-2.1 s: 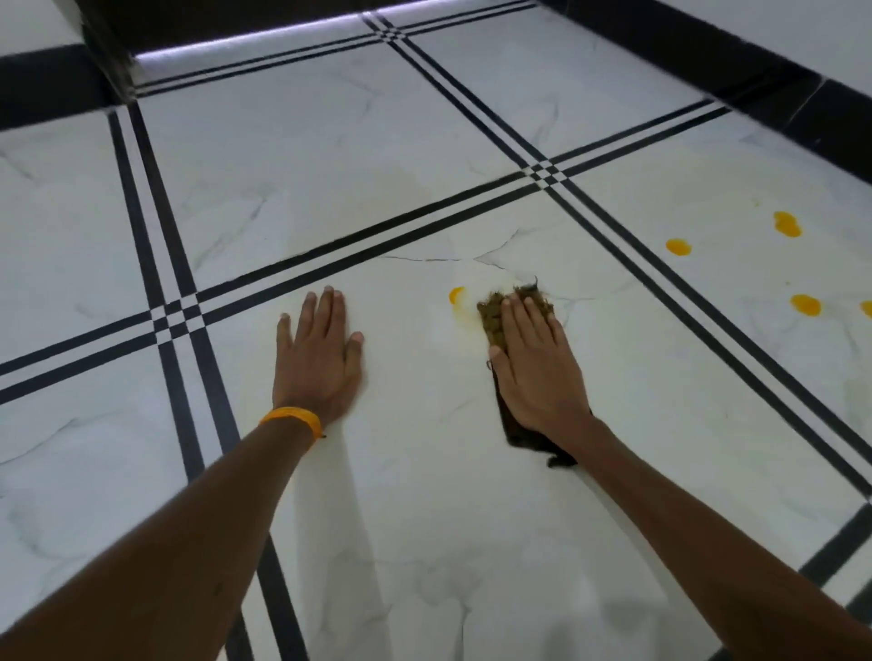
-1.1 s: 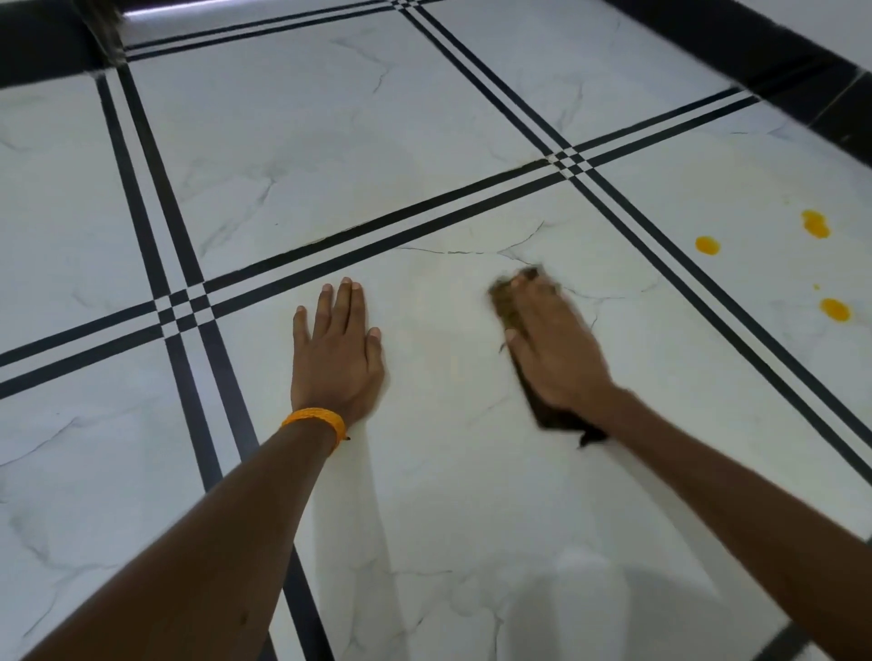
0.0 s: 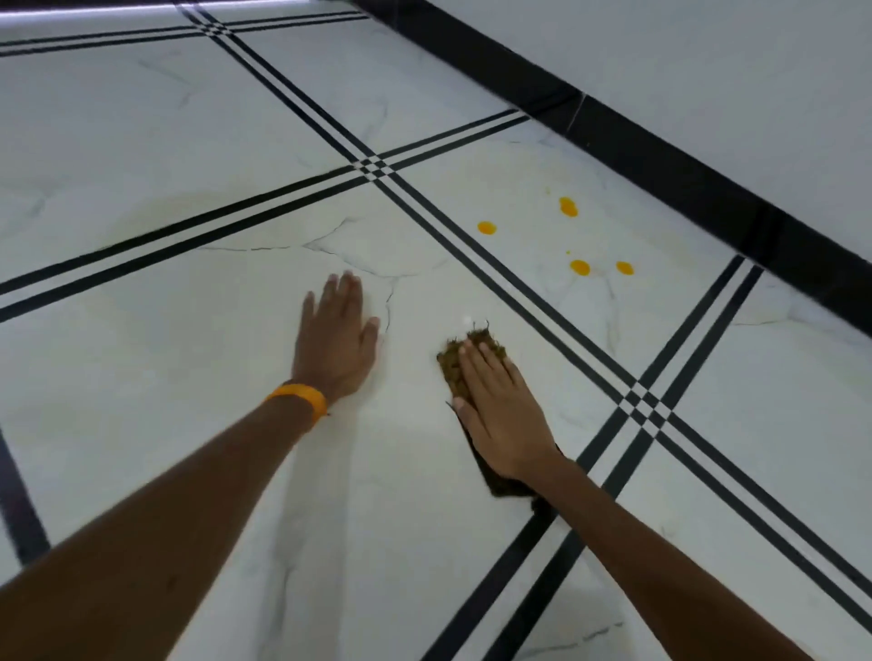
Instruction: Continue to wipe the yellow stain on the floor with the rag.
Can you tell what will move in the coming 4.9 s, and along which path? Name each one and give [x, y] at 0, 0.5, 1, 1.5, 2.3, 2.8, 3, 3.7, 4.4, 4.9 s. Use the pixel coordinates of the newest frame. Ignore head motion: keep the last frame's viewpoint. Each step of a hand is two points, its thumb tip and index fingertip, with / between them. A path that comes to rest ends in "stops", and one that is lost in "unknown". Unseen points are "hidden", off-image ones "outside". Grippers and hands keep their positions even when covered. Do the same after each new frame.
brown and black plaid rag: [490, 416] [538, 360] [574, 314] [606, 307] [536, 288] [501, 269] [514, 231] [489, 281] [586, 244] [587, 272]
left hand: [370, 319]/[351, 284] [420, 302]/[399, 264] [423, 282]/[408, 248] [422, 286]/[408, 252] [424, 285]/[410, 250] [418, 274]/[402, 240] [407, 264]/[380, 234] stops
right hand: [456, 394]/[465, 348] [517, 335]/[528, 305] [558, 286]/[572, 267] [595, 271]/[619, 263] [522, 262]/[534, 245] [488, 246]/[494, 228] [498, 205]/[518, 190] [472, 262]/[471, 238] [575, 211]/[587, 213] [573, 244]/[590, 236]

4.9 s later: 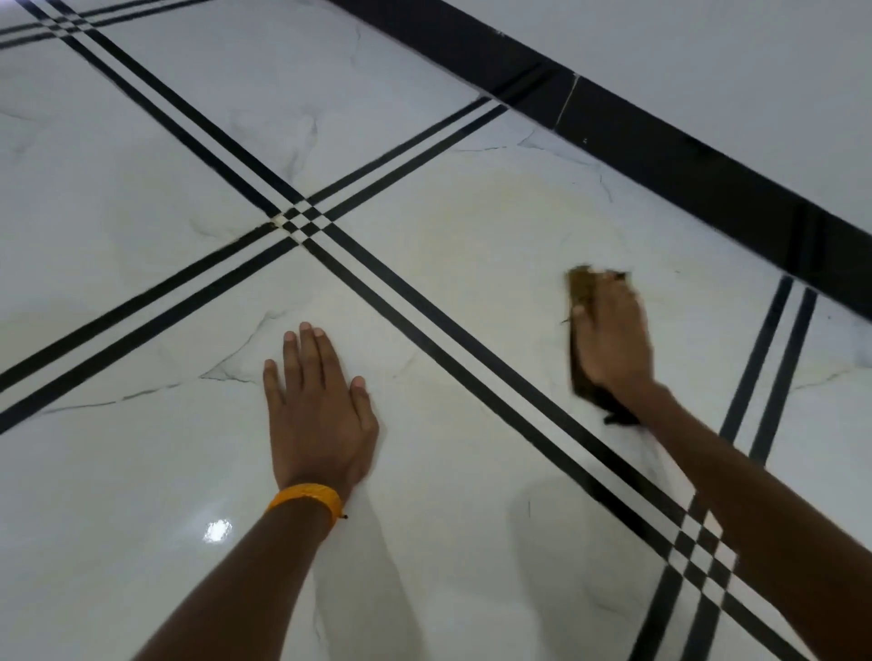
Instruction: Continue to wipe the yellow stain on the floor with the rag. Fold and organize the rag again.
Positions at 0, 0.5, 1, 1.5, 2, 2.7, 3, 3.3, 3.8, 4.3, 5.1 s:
brown and black plaid rag: [601, 341] [602, 354] [547, 377] [489, 407] [510, 524] [533, 550] [539, 549] [560, 542] outside outside outside
left hand: [354, 379]/[313, 335] [363, 385]/[332, 336] [369, 378]/[341, 329] [360, 375]/[336, 329] [351, 427]/[339, 374] [370, 524]/[371, 492] [475, 542]/[474, 525] [537, 521]/[521, 524] [615, 598]/[556, 295] unknown
right hand: [580, 308]/[601, 287] [588, 319]/[604, 291] [518, 353]/[521, 310] [462, 382]/[465, 335] [479, 507]/[477, 437] [525, 534]/[537, 546] [558, 489]/[548, 498] [600, 469]/[585, 483] [748, 514]/[733, 571] outside/[717, 584] unknown

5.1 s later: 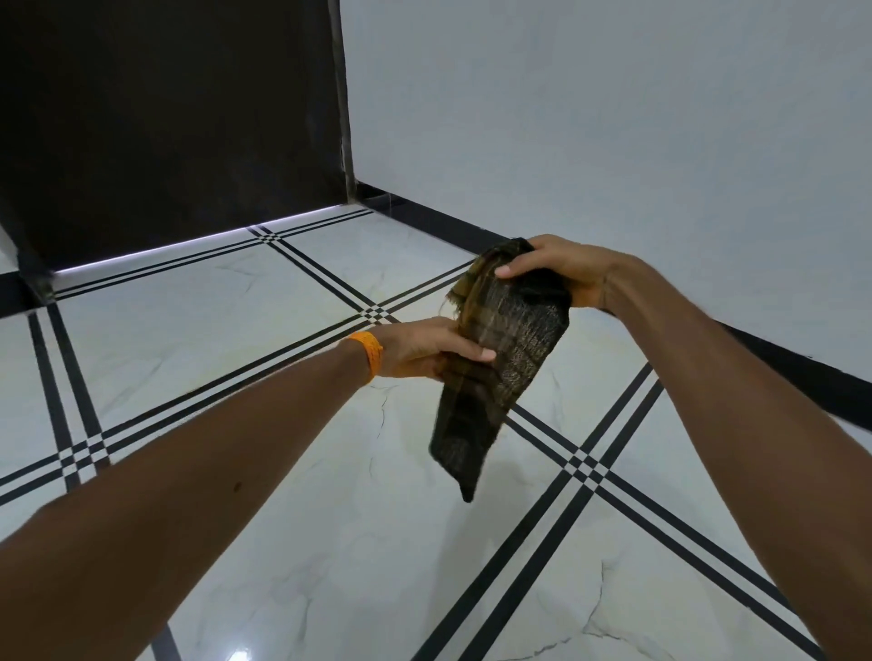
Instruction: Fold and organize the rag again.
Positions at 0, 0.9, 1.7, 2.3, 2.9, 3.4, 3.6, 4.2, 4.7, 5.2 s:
brown and black plaid rag: [497, 348] [453, 342] [456, 349] [451, 348] [443, 347] [470, 353] [479, 343] [469, 325] [491, 345] [494, 355]
left hand: [489, 362]/[496, 352] [463, 318]/[451, 313] [421, 302]/[422, 288] [422, 306]/[420, 299] [429, 265]/[432, 293] [421, 349]/[432, 331] [424, 338]/[426, 326] [424, 309]/[428, 300] [457, 371]/[468, 333] [496, 326]/[498, 322]
right hand: [495, 277]/[486, 280] [494, 315]/[488, 322] [502, 332]/[499, 301] [516, 328]/[521, 321] [490, 339]/[475, 344] [498, 346]/[508, 324] [509, 339]/[512, 296] [510, 318]/[514, 311] [475, 321]/[466, 311] [481, 273]/[495, 260]

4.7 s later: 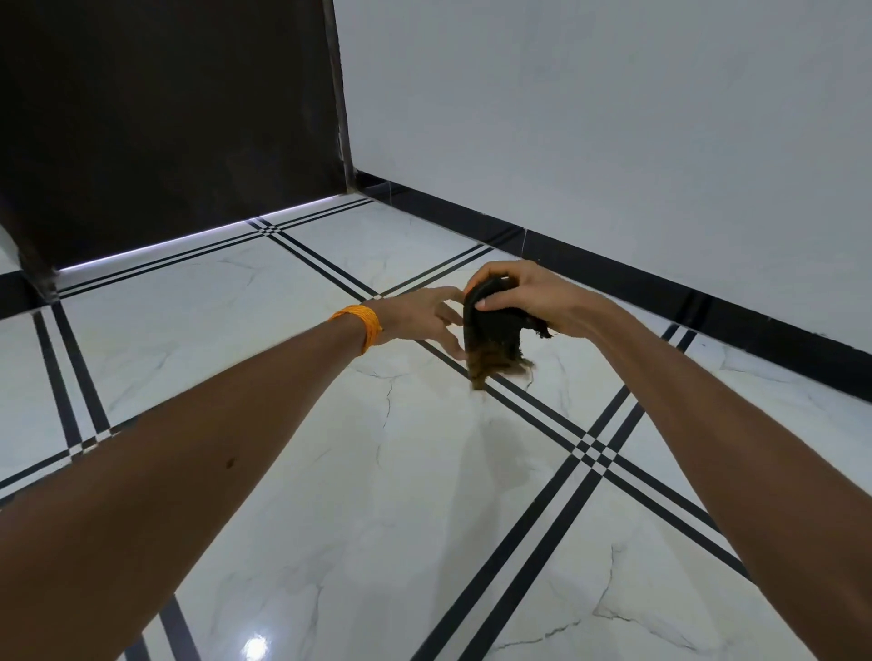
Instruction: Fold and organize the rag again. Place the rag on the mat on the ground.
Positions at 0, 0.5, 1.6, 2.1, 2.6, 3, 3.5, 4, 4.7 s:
brown and black plaid rag: [496, 330] [500, 341] outside hidden hidden hidden hidden hidden hidden
left hand: [463, 358]/[473, 319] [501, 310]/[503, 307] outside unknown
right hand: [479, 306]/[470, 296] [484, 257]/[498, 243] outside unknown

